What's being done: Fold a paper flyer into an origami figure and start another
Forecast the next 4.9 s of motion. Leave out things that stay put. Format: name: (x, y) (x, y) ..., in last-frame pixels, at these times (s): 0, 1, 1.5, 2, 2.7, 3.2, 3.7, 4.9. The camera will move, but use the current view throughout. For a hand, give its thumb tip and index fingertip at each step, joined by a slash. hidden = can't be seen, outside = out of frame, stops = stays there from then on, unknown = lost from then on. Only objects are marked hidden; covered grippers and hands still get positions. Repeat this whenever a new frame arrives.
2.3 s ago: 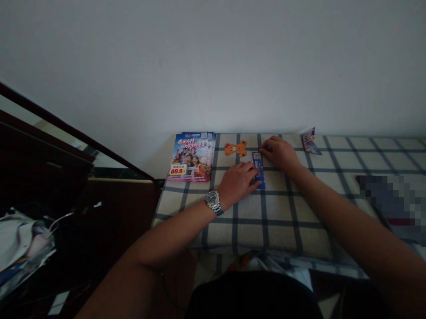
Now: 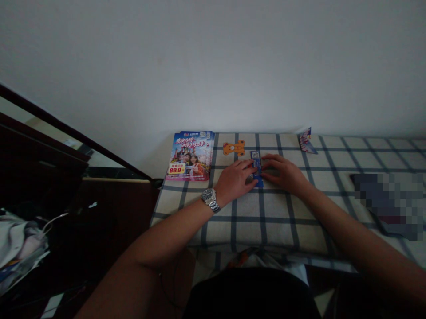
left hand: (257, 181)/(257, 171) (257, 181)/(257, 172) (256, 180)/(257, 171) (256, 181)/(257, 171) (257, 181)/(257, 171) (257, 179)/(257, 171) (252, 175)/(253, 167) (254, 172)/(256, 170)
right hand: (263, 174)/(262, 172) (260, 155)/(260, 156) (260, 151)/(259, 151) (261, 165)/(259, 162) (265, 185)/(258, 167) (262, 168)/(258, 160) (266, 170)/(260, 165) (264, 170)/(259, 169)

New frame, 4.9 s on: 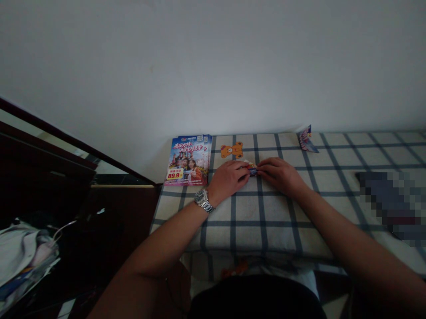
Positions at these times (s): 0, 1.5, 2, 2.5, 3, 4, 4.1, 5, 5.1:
left hand: (249, 176)/(251, 174) (246, 168)/(248, 166) (248, 169)/(251, 167) (249, 170)/(252, 167) (251, 175)/(252, 173) (247, 173)/(248, 174) stops

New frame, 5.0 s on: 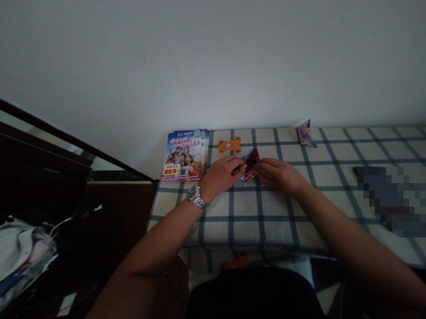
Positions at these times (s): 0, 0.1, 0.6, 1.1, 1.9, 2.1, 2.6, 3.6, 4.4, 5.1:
left hand: (245, 167)/(245, 168) (245, 166)/(245, 168) (246, 165)/(242, 169) (249, 175)/(247, 173) (250, 174)/(248, 169) (251, 181)/(250, 167) (244, 170)/(247, 166) (244, 165)/(244, 160) (242, 166)/(244, 164) (244, 166)/(246, 158)
right hand: (257, 175)/(252, 173) (258, 174)/(253, 173) (260, 174)/(256, 173) (260, 176)/(255, 174) (263, 173)/(257, 171) (264, 172)/(257, 170) (265, 170)/(257, 168) (263, 165)/(264, 161) (261, 168)/(263, 166) (260, 168)/(258, 160)

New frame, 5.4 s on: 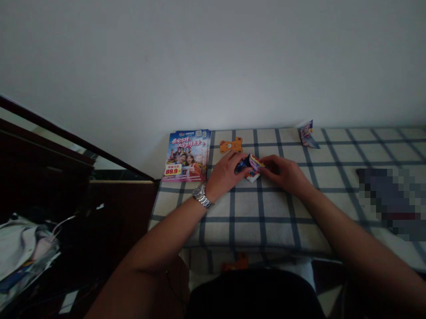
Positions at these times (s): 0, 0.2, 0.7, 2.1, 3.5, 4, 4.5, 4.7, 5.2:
left hand: (251, 170)/(249, 157) (251, 169)/(249, 158) (248, 167)/(248, 160) (245, 167)/(246, 160) (247, 167)/(247, 162) (248, 168)/(249, 163) stops
right hand: (260, 170)/(258, 163) (259, 171)/(258, 163) (260, 169)/(257, 157) (260, 169)/(255, 158) (258, 170)/(249, 164) (258, 170)/(251, 165) (259, 168)/(258, 159) (260, 166)/(259, 160) (260, 167)/(261, 165)

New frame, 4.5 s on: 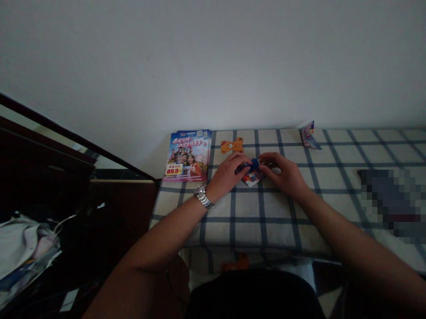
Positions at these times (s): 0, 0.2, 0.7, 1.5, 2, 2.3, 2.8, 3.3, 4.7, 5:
partly folded colorful paper flyer: (252, 171) (254, 171) (253, 171) (251, 167) (250, 164) (249, 165) (249, 164) (248, 161) (248, 165) (248, 167)
left hand: (248, 168)/(252, 165) (249, 169)/(253, 166) (252, 172)/(252, 164) (254, 173)/(253, 169) (252, 171)/(252, 167) (251, 171)/(252, 168) (251, 171)/(253, 169) (243, 160)/(241, 157) (243, 162)/(241, 155) (246, 165)/(247, 155)
right hand: (260, 168)/(259, 159) (261, 166)/(260, 160) (261, 167)/(262, 165) (261, 169)/(260, 167) stops

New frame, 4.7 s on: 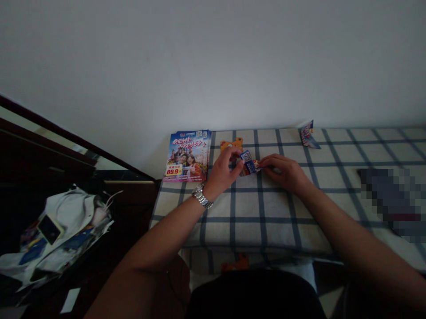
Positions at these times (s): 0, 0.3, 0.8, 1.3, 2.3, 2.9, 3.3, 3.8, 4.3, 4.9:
left hand: (243, 162)/(242, 154) (247, 164)/(247, 154) (249, 165)/(249, 154) (255, 171)/(256, 155) (251, 169)/(255, 157) (248, 167)/(252, 155) (249, 167)/(251, 155) (248, 166)/(252, 155) (249, 167)/(252, 158) (250, 169)/(253, 160)
right hand: (265, 169)/(258, 168) (265, 170)/(258, 168) (265, 166)/(257, 161) (261, 168)/(258, 164) (258, 171)/(258, 159) (259, 169)/(256, 158) (261, 167)/(254, 157) (261, 168)/(253, 162) stops

